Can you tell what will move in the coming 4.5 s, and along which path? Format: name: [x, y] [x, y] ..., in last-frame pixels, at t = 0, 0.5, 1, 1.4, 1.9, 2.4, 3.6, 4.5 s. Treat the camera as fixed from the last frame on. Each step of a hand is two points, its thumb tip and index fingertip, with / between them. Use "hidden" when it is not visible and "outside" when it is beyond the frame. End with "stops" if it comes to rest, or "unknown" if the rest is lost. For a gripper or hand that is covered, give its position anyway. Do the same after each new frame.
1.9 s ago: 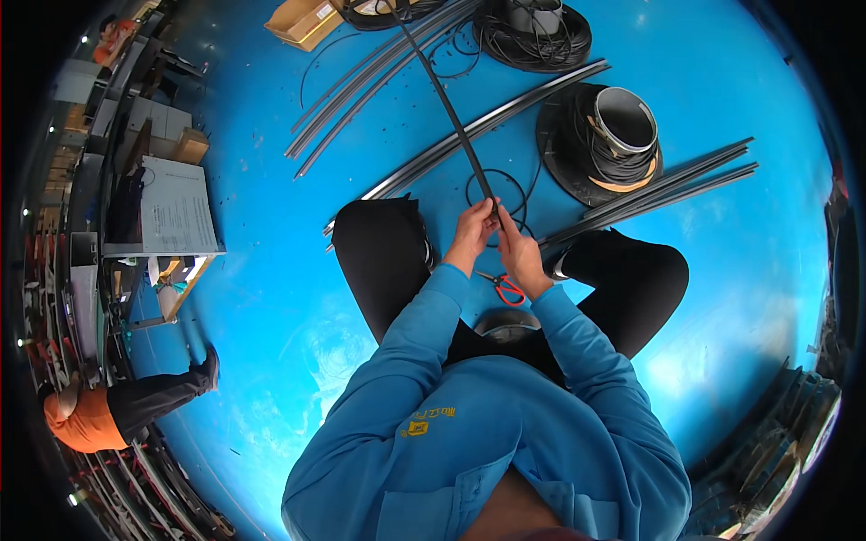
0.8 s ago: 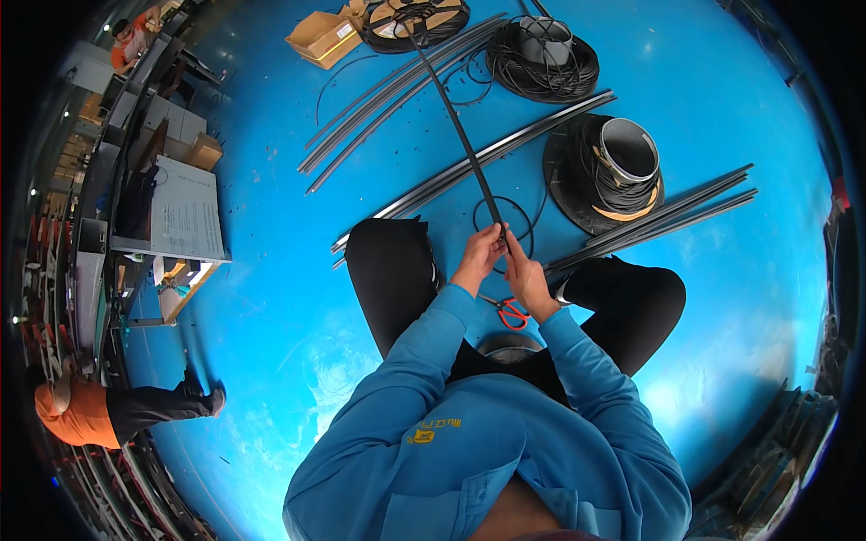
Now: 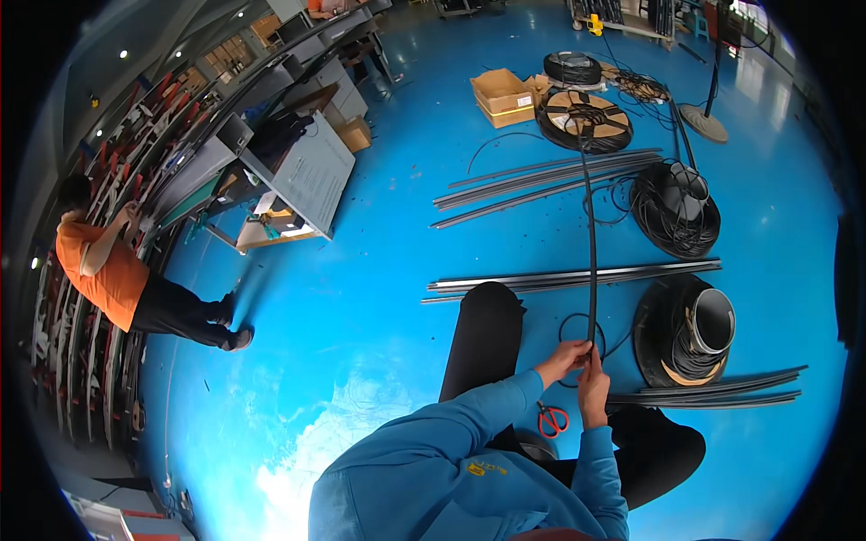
long dark gray profile strip: [593, 237] [592, 234] [590, 232] [591, 233] [592, 232] [592, 237] [591, 230] [603, 258]
black rubber cord: [602, 330] [602, 330] [599, 333] [576, 315] [580, 316] [591, 365] [606, 384] [580, 392]
left hand: [588, 344]/[592, 348] [591, 344]/[595, 349] [592, 342]/[596, 348] [592, 344]/[596, 350] [592, 345]/[595, 350] [592, 338]/[596, 343] [577, 299]/[585, 303] [594, 338]/[598, 341]
right hand: [587, 365]/[594, 347] [589, 369]/[596, 350] [590, 370]/[595, 352] [591, 367]/[598, 349] [590, 368]/[596, 351] [587, 374]/[580, 376] [634, 359]/[633, 343] [597, 366]/[603, 352]

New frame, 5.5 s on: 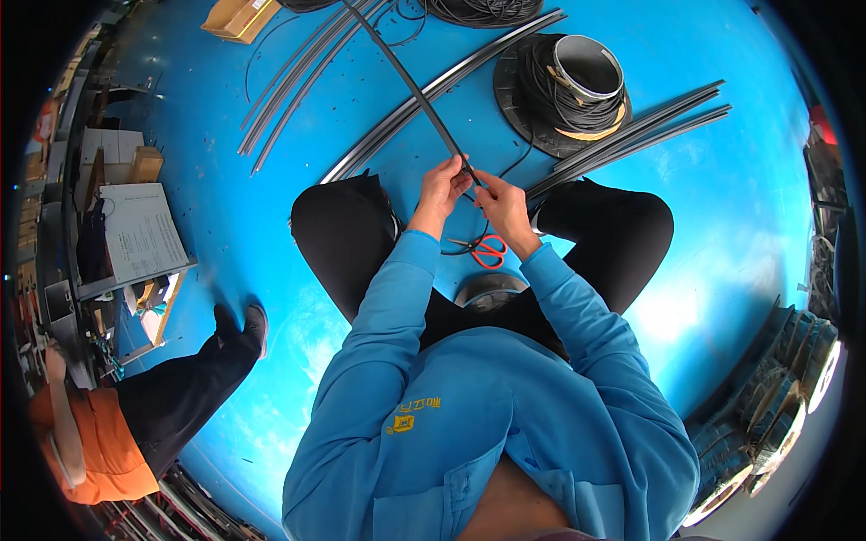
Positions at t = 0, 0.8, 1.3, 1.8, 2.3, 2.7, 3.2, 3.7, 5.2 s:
long dark gray profile strip: [406, 77] [406, 78] [399, 73] [355, 48] [383, 57] [391, 62] [387, 59] [392, 57] [393, 65]
black rubber cord: [486, 226] [484, 235] [476, 243] [500, 216] [507, 229] [521, 154] [512, 144] [514, 146] [500, 139]
left hand: [456, 158]/[465, 158] [458, 159]/[467, 160] [455, 159]/[464, 161] [388, 124]/[402, 118] [426, 124]/[438, 121] [443, 138]/[456, 138] [445, 143]/[457, 142] [453, 144]/[464, 143] [457, 157]/[466, 158]
right hand: [481, 192]/[477, 175] [478, 194]/[472, 174] [478, 198]/[476, 174] [515, 210]/[519, 207] [516, 234]/[512, 225] [463, 191]/[464, 162] [467, 176]/[462, 150] [470, 173]/[468, 146] [476, 190]/[472, 161]

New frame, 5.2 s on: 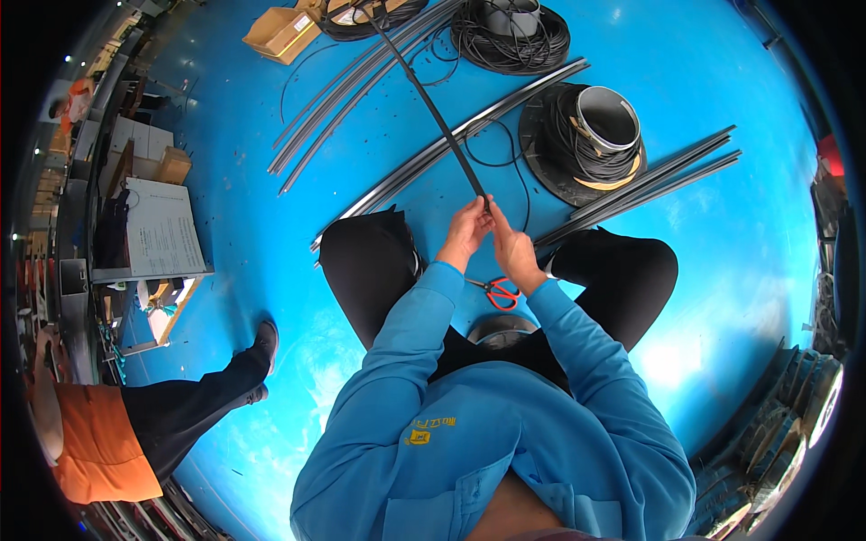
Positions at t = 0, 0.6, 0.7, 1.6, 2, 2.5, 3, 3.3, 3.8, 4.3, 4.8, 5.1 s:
black rubber cord: [524, 187] [515, 196] [519, 193] [524, 197] [529, 198] [527, 204] [512, 200] [513, 199] [511, 201] [519, 199] [522, 205] [522, 211]

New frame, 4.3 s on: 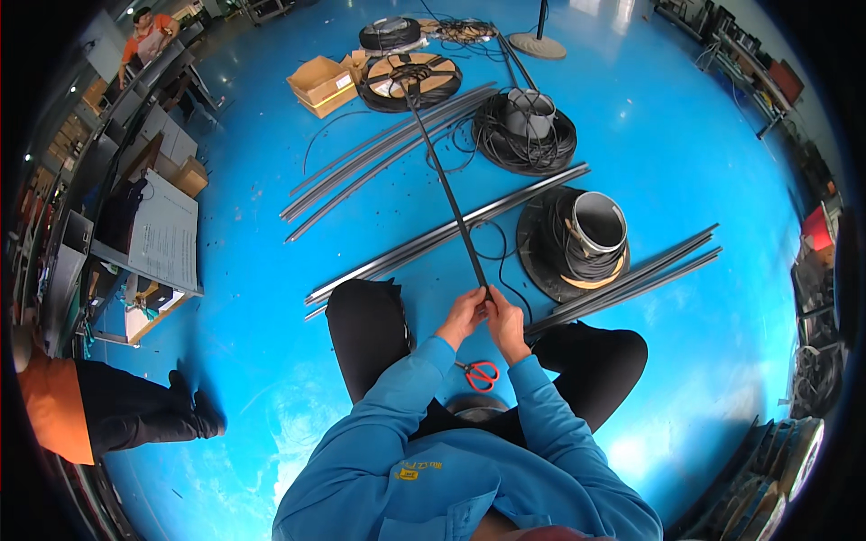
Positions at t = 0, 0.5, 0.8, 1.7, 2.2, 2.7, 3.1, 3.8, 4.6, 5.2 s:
long dark gray profile strip: [445, 184] [444, 183] [445, 186] [446, 187] [427, 182] [444, 200] [449, 204] [455, 208] [449, 197] [454, 200]
black rubber cord: [511, 288] [513, 294] [513, 299] [515, 297] [514, 280] [516, 300] [502, 279] [506, 271] stops
left hand: [482, 288]/[489, 291] [479, 288]/[486, 292] [480, 291]/[487, 295] [476, 286]/[484, 289] [447, 260]/[456, 261] [468, 275]/[477, 275] [474, 285]/[484, 285] [480, 285]/[489, 286] [482, 291]/[490, 294] [486, 296]/[493, 300]
right hand: [492, 306]/[494, 285] [489, 311]/[489, 289] [490, 318]/[489, 296] [489, 313]/[492, 293] [585, 266]/[585, 264] [503, 331]/[504, 314] [489, 322]/[491, 303] [495, 314]/[493, 299] stops

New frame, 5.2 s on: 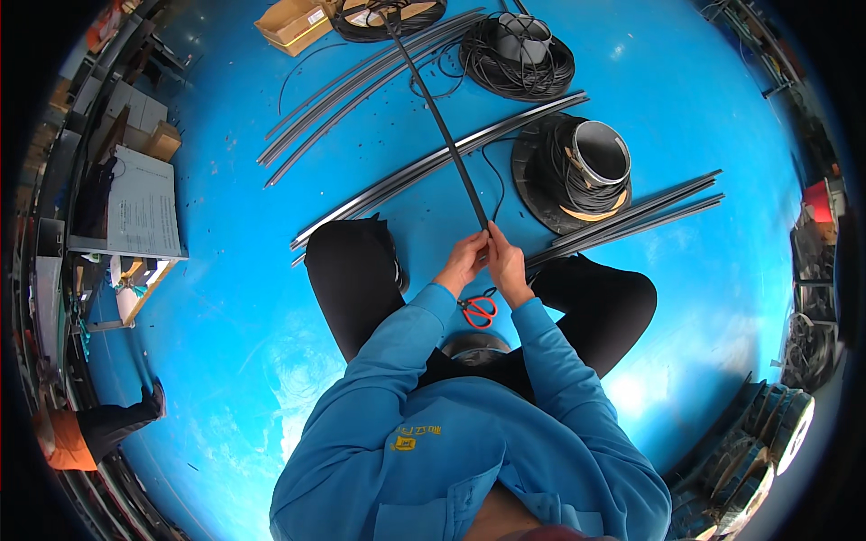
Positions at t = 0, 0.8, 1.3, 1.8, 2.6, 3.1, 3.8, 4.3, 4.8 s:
long dark gray profile strip: [442, 126] [443, 128] [442, 134] [444, 142] [392, 38] [373, 16] [318, 39] [303, 134] [364, 108]
black rubber cord: [499, 200] [500, 199] [499, 201] [494, 216] [495, 211] [501, 221] [499, 250] [529, 231] [542, 225]
left hand: [482, 229]/[489, 233] [484, 234]/[490, 238] [483, 242]/[490, 245] [478, 241]/[484, 249] [426, 96]/[438, 100] [433, 168]/[460, 196] [393, 118]/[419, 114] [507, 172]/[510, 166] [529, 184]/[535, 183]
right hand: [489, 246]/[490, 226] [492, 248]/[491, 231] [490, 253]/[488, 238] [488, 263]/[483, 261] [489, 281]/[494, 277] [488, 279]/[494, 279] [502, 215]/[509, 215] [610, 200]/[619, 197] [638, 225]/[645, 221]

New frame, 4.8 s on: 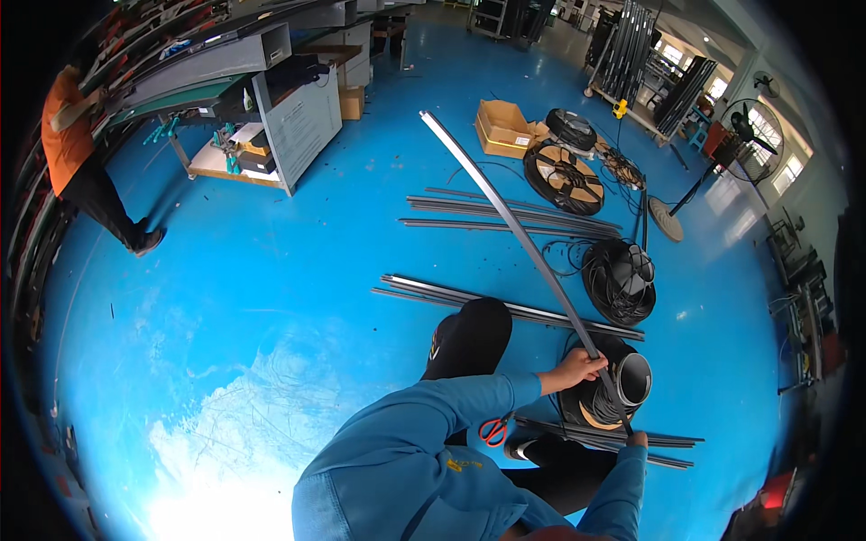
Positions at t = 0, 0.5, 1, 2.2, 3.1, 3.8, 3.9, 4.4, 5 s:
long dark gray profile strip: [528, 243] [530, 244] [583, 253] [542, 292] [544, 302] [536, 285] [534, 287] [527, 292] [524, 295]
black rubber cord: [559, 406] [551, 406] [555, 397] [523, 386] [552, 374] [506, 393] [521, 389] [510, 389] [505, 383]
red-handled scissors: [497, 429] [497, 429] [497, 429] [497, 429] [522, 408] [581, 357] [606, 344] [588, 334] [574, 321]
left hand: [604, 362]/[605, 365] [606, 365]/[605, 369] [584, 230]/[586, 239] [508, 361]/[510, 366] [521, 362]/[515, 370] [507, 329]/[499, 336] [506, 328]/[500, 338] [497, 339]/[492, 350] [497, 345]/[489, 355]
right hand: [626, 441]/[631, 441] [625, 444]/[632, 444] [630, 430]/[634, 443] [539, 332]/[524, 338] [487, 432]/[494, 433] [525, 380]/[521, 384] [540, 373]/[536, 374] [526, 383]/[525, 378] [523, 380]/[521, 374]

